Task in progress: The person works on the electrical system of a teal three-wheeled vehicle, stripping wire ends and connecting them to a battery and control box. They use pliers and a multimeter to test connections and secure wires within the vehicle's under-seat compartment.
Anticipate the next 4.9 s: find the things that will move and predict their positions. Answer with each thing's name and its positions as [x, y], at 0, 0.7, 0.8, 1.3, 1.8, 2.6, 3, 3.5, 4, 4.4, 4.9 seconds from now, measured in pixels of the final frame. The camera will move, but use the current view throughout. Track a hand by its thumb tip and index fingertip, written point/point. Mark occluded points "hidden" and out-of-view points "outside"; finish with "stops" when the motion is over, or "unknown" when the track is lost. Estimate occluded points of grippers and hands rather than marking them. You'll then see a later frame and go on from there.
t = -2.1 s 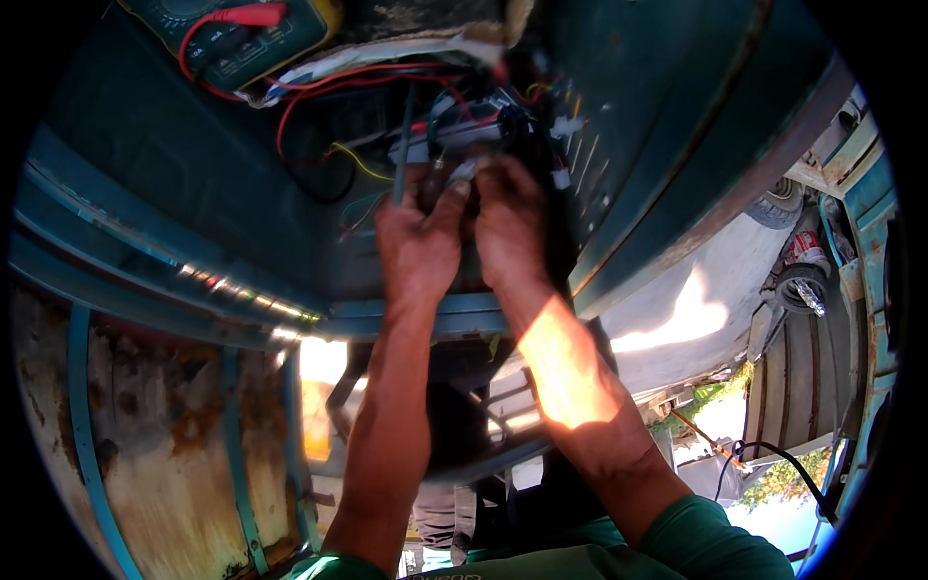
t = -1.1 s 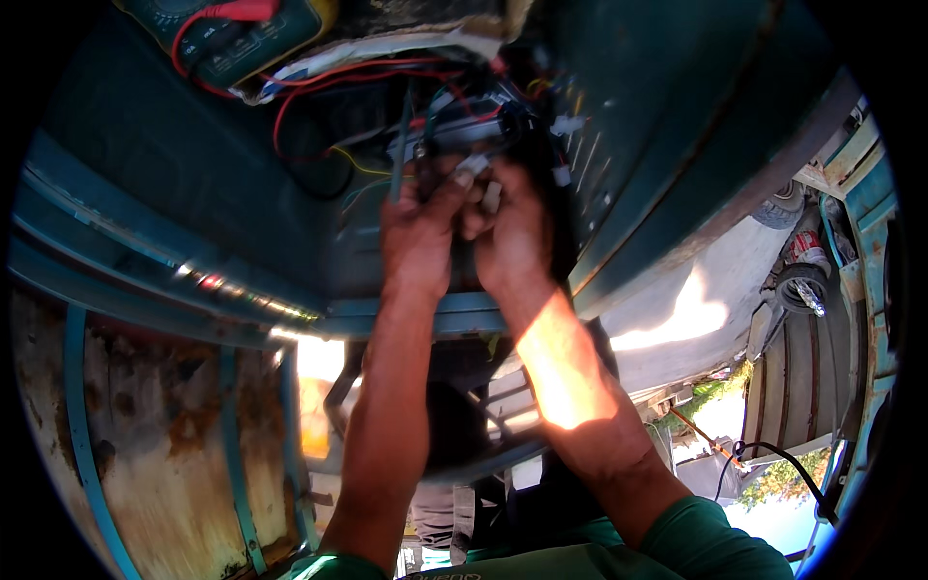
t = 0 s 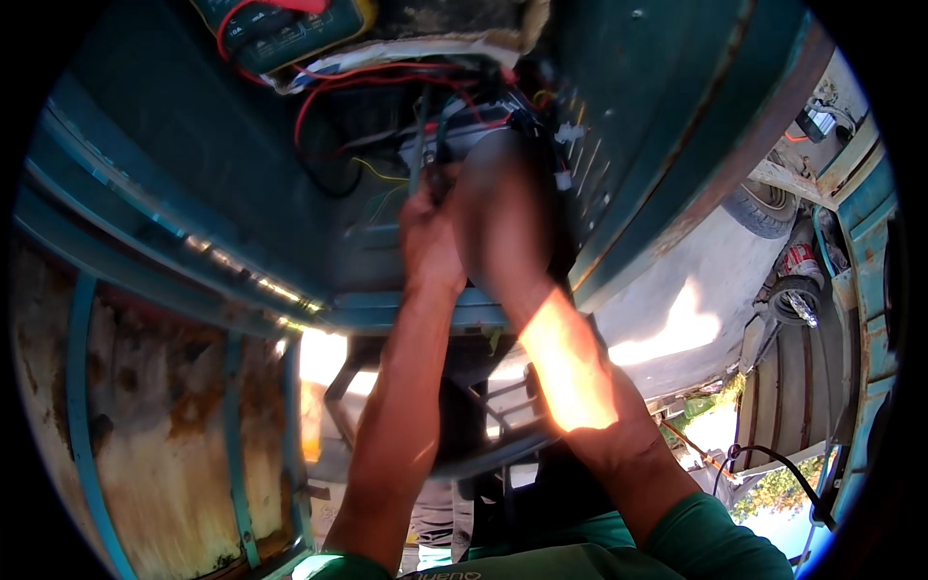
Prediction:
small dark-handled screwdriver: [434, 171] [426, 219] [425, 226] [419, 263] [396, 342] [349, 292] [379, 191] [365, 196] [332, 214] [304, 248] [387, 205]
short yellow wire: [378, 173] [378, 173] [378, 173] hidden hidden [407, 205] [426, 205] [412, 226] [400, 235] [420, 243] [452, 236]
left hand: [472, 181]/[467, 168] [455, 192]/[452, 181] [455, 215]/[452, 204] [410, 284]/[408, 270] [408, 345]/[402, 326] [379, 292]/[383, 271] [412, 203]/[416, 186] [402, 217]/[406, 201] [376, 232]/[371, 207] [348, 240]/[337, 218] [431, 227]/[433, 203]
right hand: [474, 182]/[469, 172] [481, 169]/[476, 158] [487, 156]/[478, 151] [494, 163]/[505, 146] [454, 195]/[447, 179] [455, 199]/[454, 191] [470, 202]/[471, 194] [445, 221]/[443, 209] [448, 222]/[443, 213] [465, 224]/[464, 217] [481, 215]/[471, 216]

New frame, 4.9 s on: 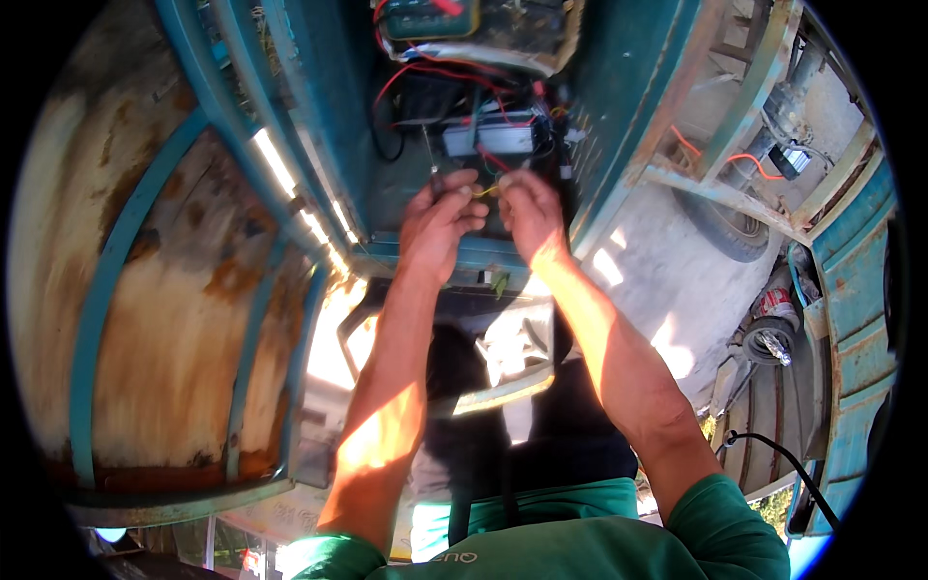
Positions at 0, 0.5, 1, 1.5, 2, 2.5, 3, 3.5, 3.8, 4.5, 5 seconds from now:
small dark-handled screwdriver: [434, 168] [443, 170] [447, 173] [433, 166] [447, 186] [453, 161] [448, 169] [448, 167] [446, 161] [480, 143] [481, 145]
short yellow wire: [487, 190] [482, 204] [480, 208] [470, 210] [495, 228] [489, 187] [486, 155] hidden hidden hidden hidden
left hand: [466, 189]/[468, 175] [475, 188]/[479, 180] [480, 189]/[477, 184] [460, 186]/[460, 183] [461, 197]/[458, 198] [461, 182]/[457, 178] [447, 187]/[440, 180] [448, 185]/[442, 180] [455, 182]/[445, 170] [479, 153]/[477, 148] [478, 156]/[476, 148]
right hand: [505, 188]/[496, 189] [495, 190]/[491, 192] [492, 194]/[488, 196] [488, 200]/[486, 194] [488, 193]/[488, 184] [498, 153]/[483, 153] [496, 134]/[489, 138] [493, 88]/[485, 101] [514, 103]/[502, 105] [507, 123]/[500, 115] [508, 120]/[501, 116]

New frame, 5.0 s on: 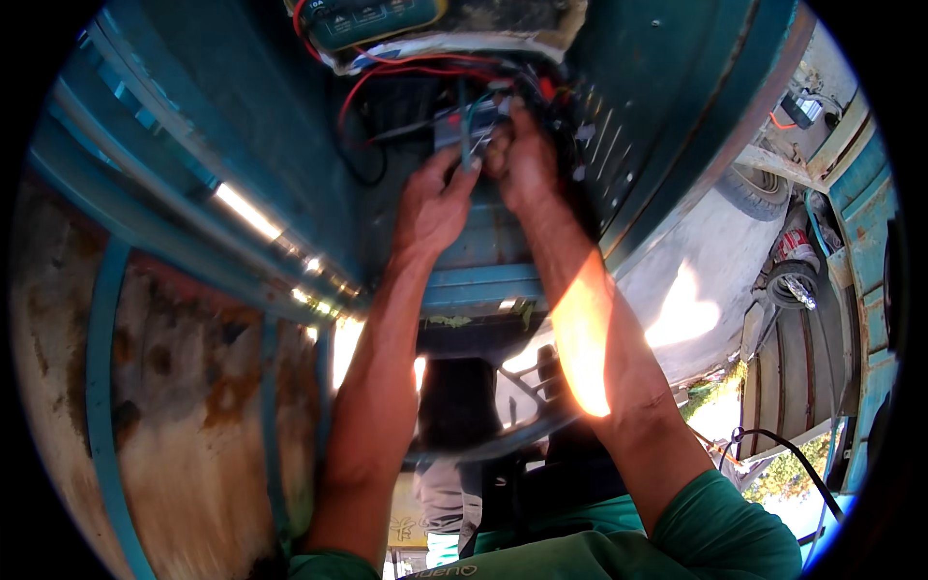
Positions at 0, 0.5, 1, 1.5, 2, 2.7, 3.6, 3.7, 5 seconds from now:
small dark-handled screwdriver: [474, 149] hidden hidden hidden hidden hidden [453, 157] [458, 153] [412, 462]
left hand: [473, 165]/[469, 153] [483, 154]/[483, 140] [482, 150]/[480, 137] [467, 155]/[465, 139] [459, 180]/[457, 163] [468, 168]/[465, 164] [468, 156]/[453, 137] [477, 162]/[459, 134] [423, 454]/[415, 439]
right hand: [500, 112]/[491, 106] [497, 130]/[496, 119] [489, 123]/[483, 118] [483, 142]/[491, 121] [467, 200]/[464, 187] [477, 241]/[481, 228] [476, 267]/[481, 255] [476, 264]/[481, 254] [474, 254]/[481, 238]

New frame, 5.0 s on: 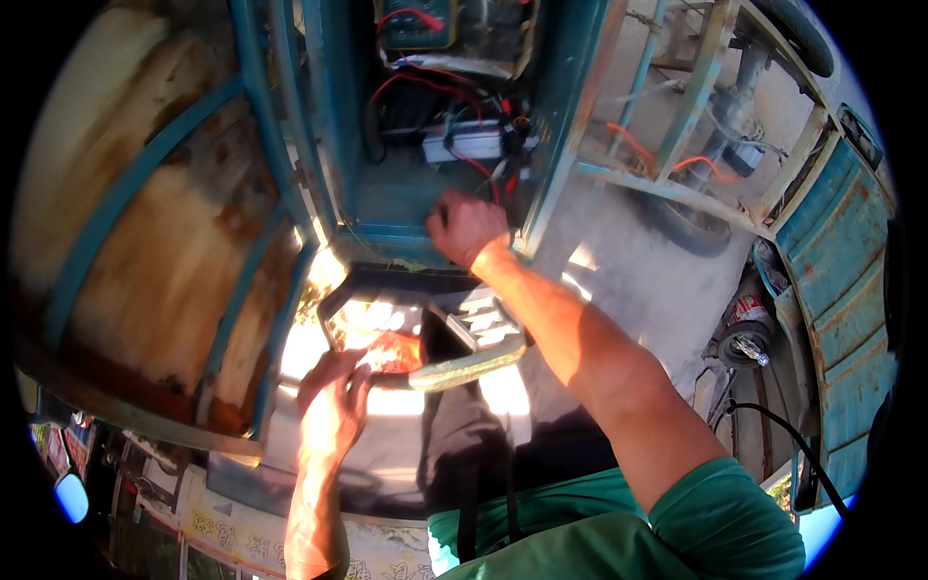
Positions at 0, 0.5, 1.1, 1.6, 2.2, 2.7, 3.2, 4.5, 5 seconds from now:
small dark-handled screwdriver: [352, 377] [369, 350] [378, 328] [378, 328] [378, 326] [379, 326] [379, 326] hidden hidden
left hand: [364, 371]/[361, 351] [377, 340]/[376, 324] [381, 325]/[378, 315] [382, 322]/[377, 314] [381, 322]/[378, 314] [382, 321]/[378, 315] [382, 320]/[377, 313] [393, 320]/[386, 320] [400, 317]/[391, 314]
right hand: [440, 216]/[447, 209] [444, 212]/[452, 204] [441, 212]/[450, 204] [442, 210]/[451, 205] [441, 211]/[451, 203] [440, 211]/[451, 203] [443, 211]/[452, 203] [448, 212]/[458, 206] [454, 208]/[465, 202]

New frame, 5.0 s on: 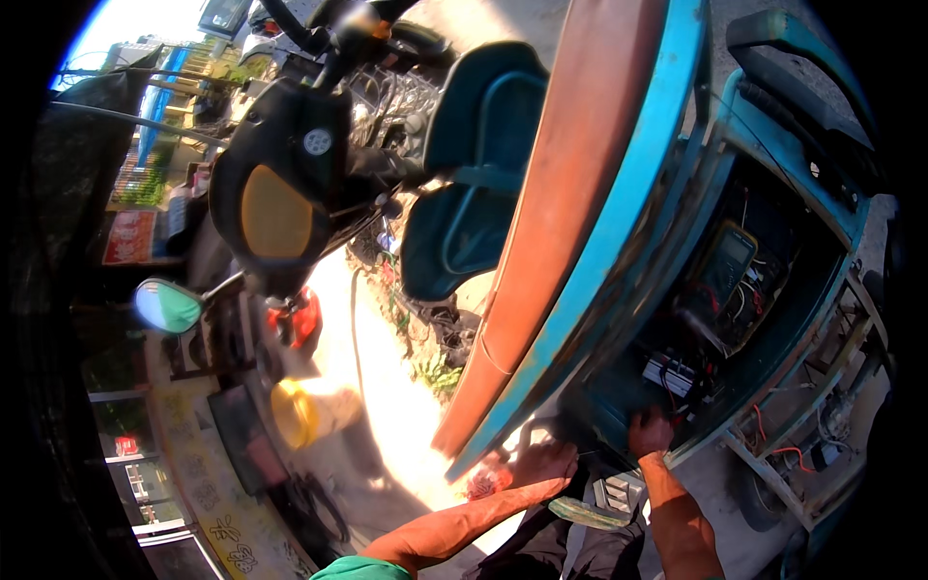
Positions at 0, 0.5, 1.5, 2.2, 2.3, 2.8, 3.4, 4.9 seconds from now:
right hand: [639, 413]/[646, 412] [639, 412]/[647, 413] [640, 411]/[645, 412] [634, 411]/[642, 409] [635, 412]/[642, 410] [634, 412]/[640, 411] [634, 413]/[641, 411] [674, 370]/[673, 366]

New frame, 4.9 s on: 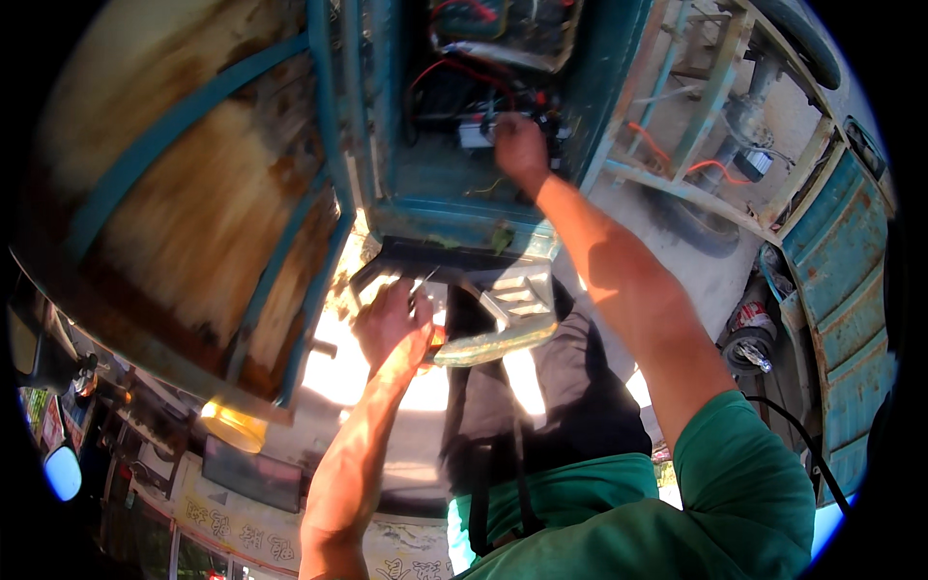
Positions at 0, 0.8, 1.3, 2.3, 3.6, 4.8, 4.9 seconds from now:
small dark-handled screwdriver: [415, 294] [420, 304] [421, 302] [422, 299] [423, 295] [417, 294] [416, 269]
left hand: [417, 292]/[410, 286] [425, 300]/[416, 294] [426, 301]/[419, 291] [425, 296]/[414, 288] [427, 296]/[415, 294] [424, 297]/[414, 283] [432, 275]/[421, 258]
right hand: [500, 123]/[498, 120] [494, 120]/[504, 108] [498, 123]/[507, 106] [494, 123]/[511, 107] [518, 108]/[520, 96] [526, 120]/[522, 115] [526, 118]/[520, 112]

